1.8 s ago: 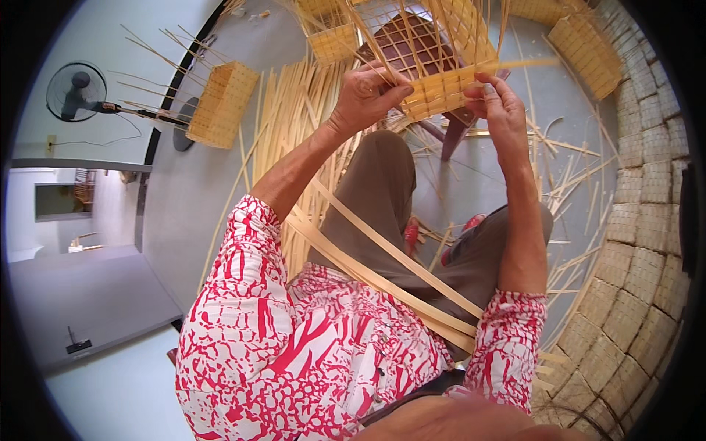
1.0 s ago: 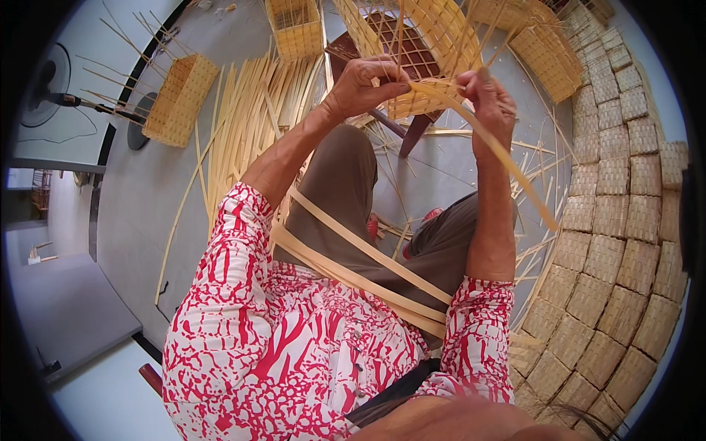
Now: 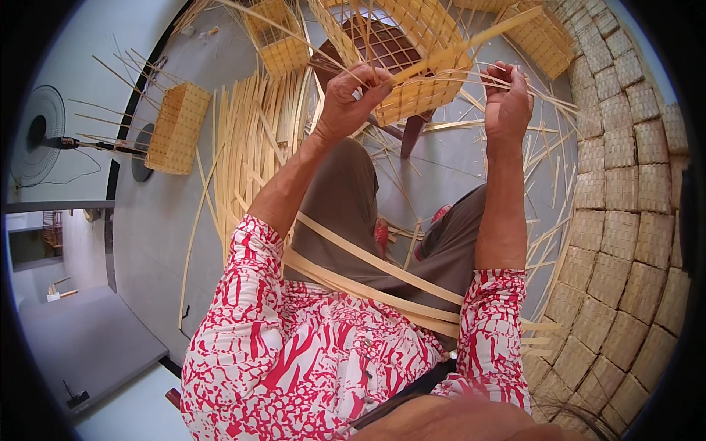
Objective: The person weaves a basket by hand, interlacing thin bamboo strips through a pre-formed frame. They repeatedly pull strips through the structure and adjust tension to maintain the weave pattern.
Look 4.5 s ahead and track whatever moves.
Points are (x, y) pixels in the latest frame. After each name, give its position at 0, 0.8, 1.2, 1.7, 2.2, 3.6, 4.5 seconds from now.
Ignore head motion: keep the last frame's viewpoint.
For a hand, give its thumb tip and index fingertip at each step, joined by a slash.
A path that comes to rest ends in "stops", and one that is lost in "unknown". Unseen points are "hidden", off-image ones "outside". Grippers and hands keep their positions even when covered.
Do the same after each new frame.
large unfinished woven bamboo basket: (395, 53) (399, 75) (409, 58) (400, 44) (407, 50) (405, 115) (412, 81)
thin flat bamboo strip: (463, 46) (415, 80) (426, 73) (421, 76) (421, 76) (407, 104) (408, 77)
left hand: (390, 86)/(389, 84) (336, 64)/(337, 63) (344, 40)/(331, 22) (404, 89)/(394, 78) (406, 83)/(402, 78) (400, 112)/(400, 109) (383, 87)/(381, 78)
right hand: (514, 66)/(507, 62) (459, 95)/(458, 94) (474, 97)/(469, 92) (442, 88)/(438, 83) (441, 91)/(436, 83) (414, 103)/(442, 102) (426, 77)/(438, 71)

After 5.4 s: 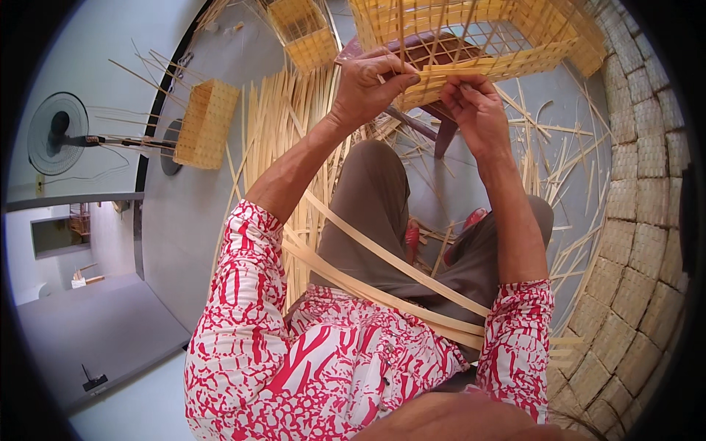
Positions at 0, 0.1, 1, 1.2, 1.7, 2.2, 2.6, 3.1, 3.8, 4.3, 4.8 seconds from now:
large unfinished woven bamboo basket: (458, 42) (457, 42) (450, 35) (451, 38) (446, 38) (466, 60) (467, 74) (431, 53) (464, 55) (457, 78) (449, 50)
thin flat bamboo strip: (447, 71) (449, 73) (449, 50) (451, 53) (447, 60) hidden hidden hidden hidden hidden hidden
long flat bamboo strip: (388, 257) (388, 257) (388, 257) (388, 257) (388, 257) (388, 257) (388, 257) (388, 257) (388, 257) (388, 257) (381, 206)
left hand: (418, 78)/(414, 72) (419, 78)/(416, 72) (422, 68)/(419, 61) (423, 66)/(420, 64) (425, 67)/(421, 63) (421, 70)/(418, 74) (420, 75)/(417, 76) (334, 47)/(323, 25) (377, 58)/(382, 52) (352, 63)/(352, 56) (367, 163)/(361, 154)
right hand: (464, 81)/(461, 73) (469, 78)/(467, 71) (457, 63)/(451, 62) (462, 65)/(461, 61) (478, 61)/(496, 47) (479, 53)/(486, 62) (477, 47)/(483, 54) (496, 74)/(490, 61) (512, 84)/(511, 79) (501, 78)/(496, 56) (448, 218)/(442, 214)

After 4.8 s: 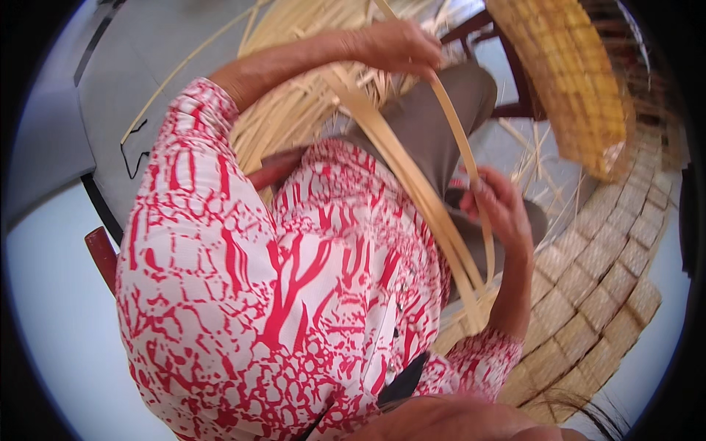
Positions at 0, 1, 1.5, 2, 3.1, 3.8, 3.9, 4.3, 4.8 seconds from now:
large unfinished woven bamboo basket: (574, 83) (574, 83) (603, 99) (596, 96) (563, 34) stops
long flat bamboo strip: (458, 132) (579, 192) (557, 194) (561, 211) (543, 191) (600, 137) (607, 184) stops
left hand: (429, 81)/(428, 69) (557, 128)/(555, 114) (658, 120)/(662, 104) (639, 187)/(638, 170) (594, 132)/(602, 135) (413, 312)/(463, 316) (344, 357)/(388, 364) (340, 348)/(386, 354) (314, 369)/(352, 402)
right hand: (475, 181)/(462, 173) (561, 232)/(551, 232) (546, 243)/(539, 241) (540, 258)/(533, 252) (596, 153)/(595, 153) (587, 150)/(588, 144) (590, 147)/(602, 135) (451, 315)/(444, 313) (436, 328)/(432, 322)

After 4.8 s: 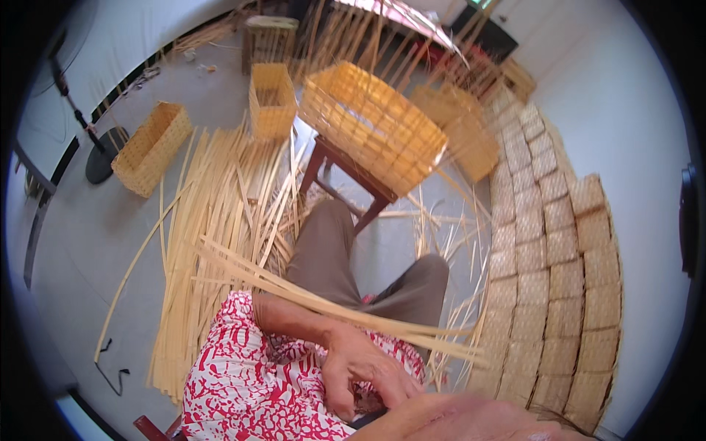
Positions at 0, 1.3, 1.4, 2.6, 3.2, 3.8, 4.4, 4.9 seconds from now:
large unfinished woven bamboo basket: (373, 123) (373, 123) (373, 123) (398, 195) (378, 136) (402, 159) (398, 176) (406, 201)
long flat bamboo strip: (463, 193) (463, 193) (463, 193) (463, 193) (433, 179) (430, 177) (423, 190) (420, 202)
small bunch of bamboo strips: (336, 311) (336, 311) (336, 311) (355, 310) (365, 313) stops
left hand: (344, 421)/(385, 432) (313, 423)/(324, 404) (328, 415)/(340, 402) (397, 158)/(418, 146) (386, 161)/(410, 150) (399, 165)/(417, 156) (403, 183)/(401, 178) (395, 197)/(399, 187)
right hand: (440, 380)/(435, 379) (417, 404)/(406, 401) (425, 395)/(413, 394) (420, 309)/(430, 315) (446, 184)/(450, 178) (433, 181)/(427, 176) (411, 189)/(414, 186) (403, 196)/(426, 197)

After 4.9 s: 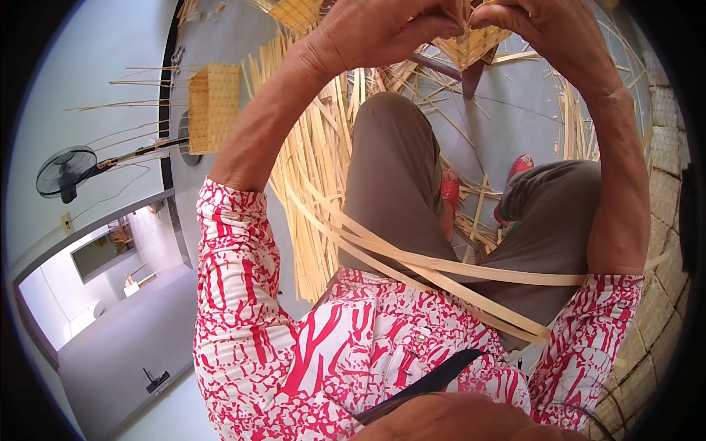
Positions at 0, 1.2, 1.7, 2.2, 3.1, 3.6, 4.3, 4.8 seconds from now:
large unfinished woven bamboo basket: (469, 28) outside outside outside outside outside outside outside
long flat bamboo strip: (469, 17) (594, 61) (570, 44) (581, 55) outside outside outside outside
left hand: (458, 27)/(455, 7) outside outside outside outside outside outside outside
right hand: (473, 21)/(525, 15) outside outside unknown

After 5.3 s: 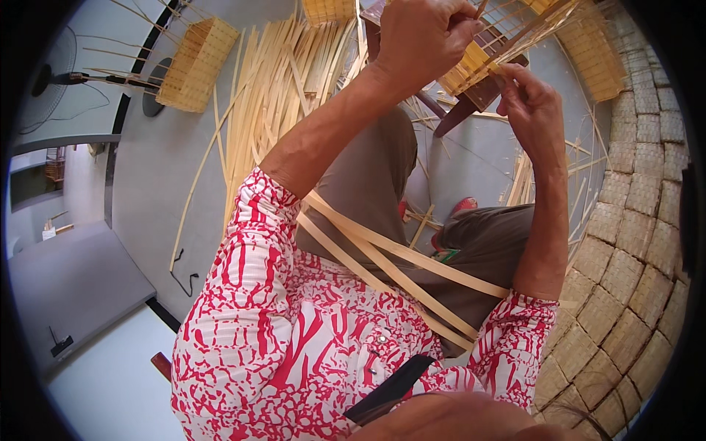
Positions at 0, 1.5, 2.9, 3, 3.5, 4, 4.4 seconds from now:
large unfinished woven bamboo basket: (496, 33) (478, 83) (523, 32) (522, 29) (528, 25) (537, 35) (537, 40)
long flat bamboo strip: (496, 72) (511, 87) (569, 112) (573, 120) (558, 158) (574, 143) (591, 96)
left hand: (477, 21)/(473, 15) (481, 85)/(485, 81) (490, 51)/(486, 47) (486, 52)/(483, 46) (482, 54)/(485, 47) (479, 40)/(481, 34) (474, 39)/(483, 35)
right hand: (501, 80)/(497, 70) (498, 87)/(519, 94) (575, 78)/(565, 68) (568, 61)/(550, 52) (567, 51)/(552, 42) (583, 99)/(569, 80) (572, 84)/(583, 68)

